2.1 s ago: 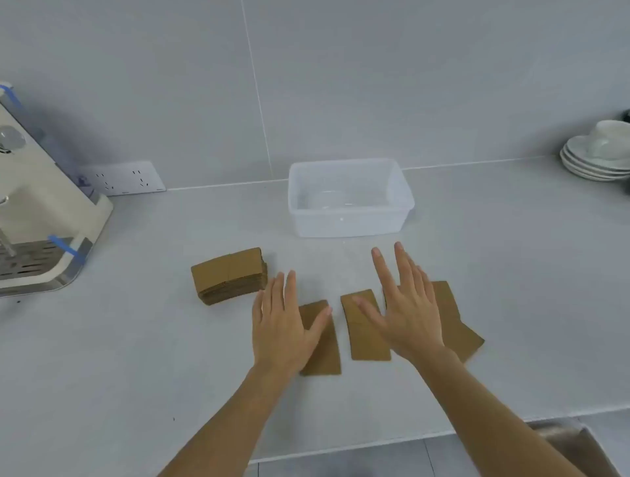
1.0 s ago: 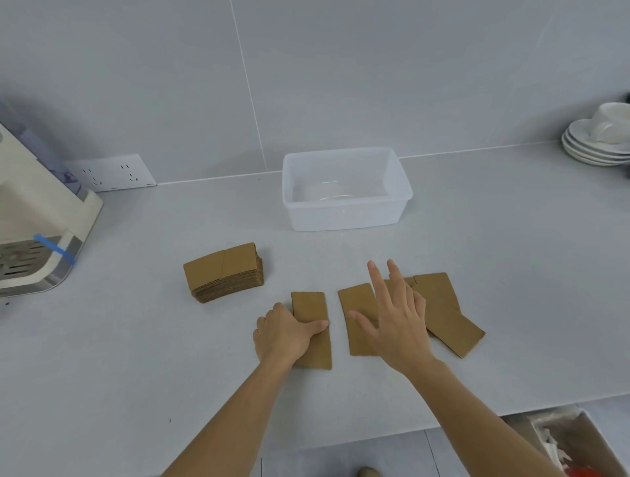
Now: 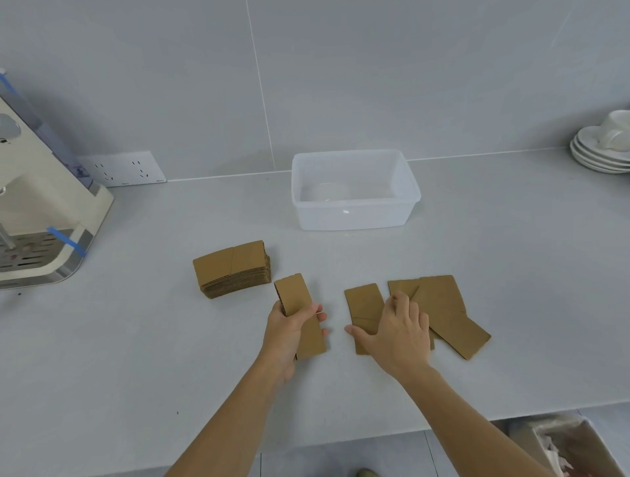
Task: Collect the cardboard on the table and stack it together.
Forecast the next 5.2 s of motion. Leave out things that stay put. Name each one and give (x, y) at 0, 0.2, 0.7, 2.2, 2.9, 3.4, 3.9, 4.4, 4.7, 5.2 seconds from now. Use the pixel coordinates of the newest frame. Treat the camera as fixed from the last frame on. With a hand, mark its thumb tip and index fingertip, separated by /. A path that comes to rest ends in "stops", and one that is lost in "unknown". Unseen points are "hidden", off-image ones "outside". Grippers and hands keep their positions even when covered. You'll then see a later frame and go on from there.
brown cardboard piece: (300, 316) (301, 318) (306, 318) (327, 304) (347, 304) (364, 308) (381, 310) (378, 306) (367, 308) (360, 314)
brown cardboard piece: (366, 317) (366, 318) (371, 317) (329, 297) (350, 300) (369, 305) (385, 307) (382, 303) hidden hidden
brown cardboard piece: (450, 322) (450, 322) (450, 322) (450, 322) (450, 322) (451, 314) (452, 317) (420, 289) (380, 301) (360, 311)
left hand: (319, 302)/(312, 297) (321, 301)/(315, 299) (326, 300)/(320, 299) (345, 300)/(354, 294) (352, 297)/(373, 292) (369, 295)/(380, 289) (372, 278)/(393, 290) (357, 271)/(390, 284) (349, 273)/(386, 280) (365, 292)/(381, 294)
right hand: (346, 319)/(389, 294) (348, 330)/(389, 307) (359, 322)/(385, 297) (325, 320)/(339, 279) (347, 307)/(362, 282) (408, 316)/(434, 290) (434, 326)/(452, 301) (404, 292)/(428, 270) (362, 293)/(383, 272) (350, 312)/(364, 294)

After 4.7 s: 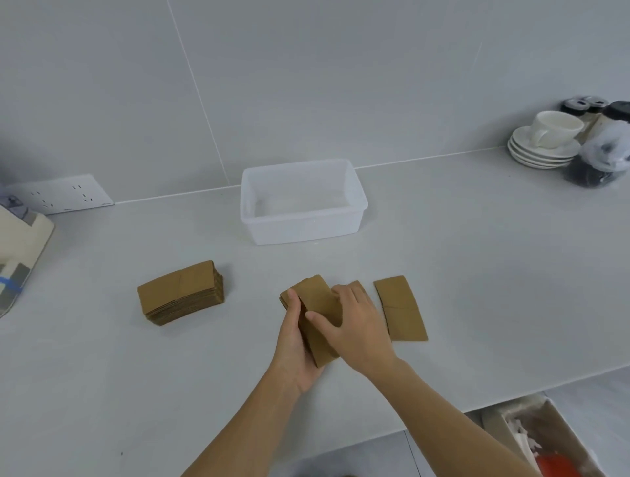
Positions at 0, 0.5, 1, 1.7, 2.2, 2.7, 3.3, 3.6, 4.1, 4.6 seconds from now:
brown cardboard piece: (308, 324) (305, 329) (297, 329) (291, 326) (284, 324) (274, 322) (289, 323) (302, 322) (316, 318) (314, 319)
brown cardboard piece: (361, 300) (361, 300) (361, 300) (353, 308) (306, 294) (268, 317) (286, 318) (302, 318) (320, 312) (317, 313)
brown cardboard piece: (323, 314) (306, 325) (299, 326) (292, 323) (284, 322) hidden hidden hidden hidden hidden
left hand: (293, 288)/(333, 290) (311, 306)/(330, 305) (302, 307)/(314, 303) (275, 294)/(303, 298) (263, 290)/(304, 294) (266, 295)/(298, 296) (296, 303)/(314, 303) (307, 301)/(321, 304) (323, 297)/(336, 301) (321, 298)/(332, 300)
right hand: (307, 307)/(330, 283) (298, 328)/(313, 307) (320, 313)/(342, 299) (350, 318)/(361, 300) (302, 312)/(317, 286) (269, 332)/(279, 307) (285, 333)/(290, 307) (325, 298)/(336, 276) (375, 302)/(413, 274) (384, 306)/(403, 293)

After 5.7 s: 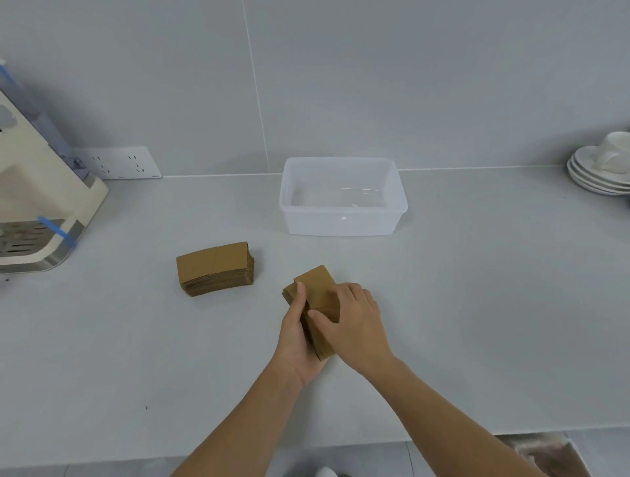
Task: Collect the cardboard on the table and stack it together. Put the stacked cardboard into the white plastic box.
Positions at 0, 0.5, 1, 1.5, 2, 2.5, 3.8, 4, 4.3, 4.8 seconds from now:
brown cardboard piece: (308, 318) (311, 317) (301, 308) (298, 308) (301, 294) (249, 274) hidden hidden hidden hidden
brown cardboard piece: (322, 307) (313, 313) (303, 306) (300, 306) (303, 293) (248, 272) hidden hidden hidden hidden
left hand: (304, 282)/(337, 287) (322, 297)/(336, 297) (291, 290)/(315, 284) (284, 291)/(315, 287) (277, 291)/(280, 286) (221, 280)/(217, 277) (192, 236)/(186, 270) (204, 243)/(190, 269) (207, 249)/(195, 271) (198, 263)/(204, 261)
right hand: (311, 305)/(327, 288) (308, 319)/(317, 296) (314, 307)/(329, 279) (317, 309)/(321, 305) (320, 296)/(323, 283) (270, 269)/(276, 258) (224, 239)/(250, 252) (217, 243)/(241, 254) (218, 245)/(234, 257) (209, 253)/(226, 260)

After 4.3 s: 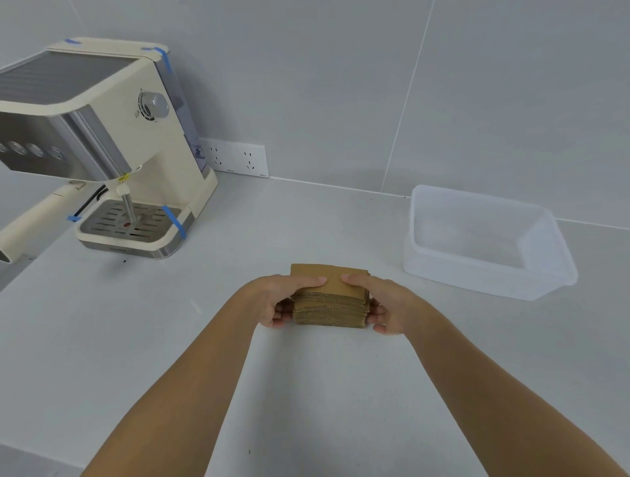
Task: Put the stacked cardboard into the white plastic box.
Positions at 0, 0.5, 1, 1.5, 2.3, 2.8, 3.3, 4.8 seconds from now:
thick stack of brown cardboard: (330, 295) (327, 299) (322, 319) (323, 320) (330, 320) (328, 321) (329, 323) (417, 250)
left hand: (328, 281)/(306, 298) (325, 301)/(318, 291) (314, 352)/(294, 294) (305, 306)/(291, 282) (306, 298)/(306, 279) (329, 322)/(308, 290) (320, 349)/(302, 297) (409, 269)/(385, 232)
right hand: (342, 280)/(354, 295) (338, 291)/(345, 297) (334, 343)/(351, 300) (328, 313)/(346, 293) (362, 296)/(354, 294) (360, 295)/(352, 294) (357, 293)/(352, 296) (456, 268)/(445, 225)

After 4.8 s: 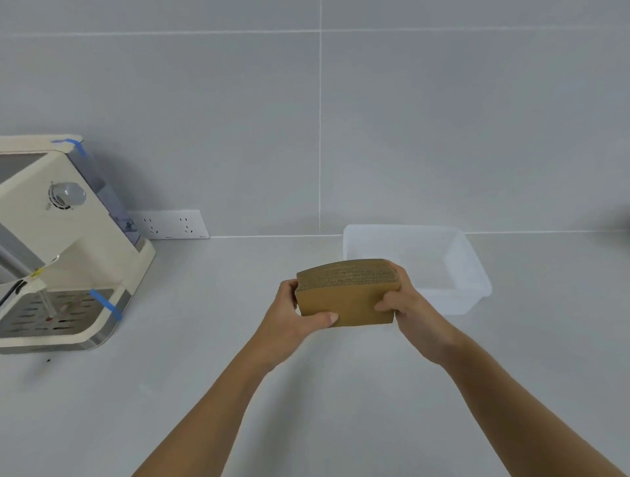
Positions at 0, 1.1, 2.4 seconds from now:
thick stack of brown cardboard: (346, 292) (396, 244) (388, 252)
left hand: (338, 314)/(314, 281) (392, 236)/(375, 243) (382, 240)/(367, 245)
right hand: (376, 306)/(364, 265) (414, 234)/(413, 245) (406, 236)/(411, 247)

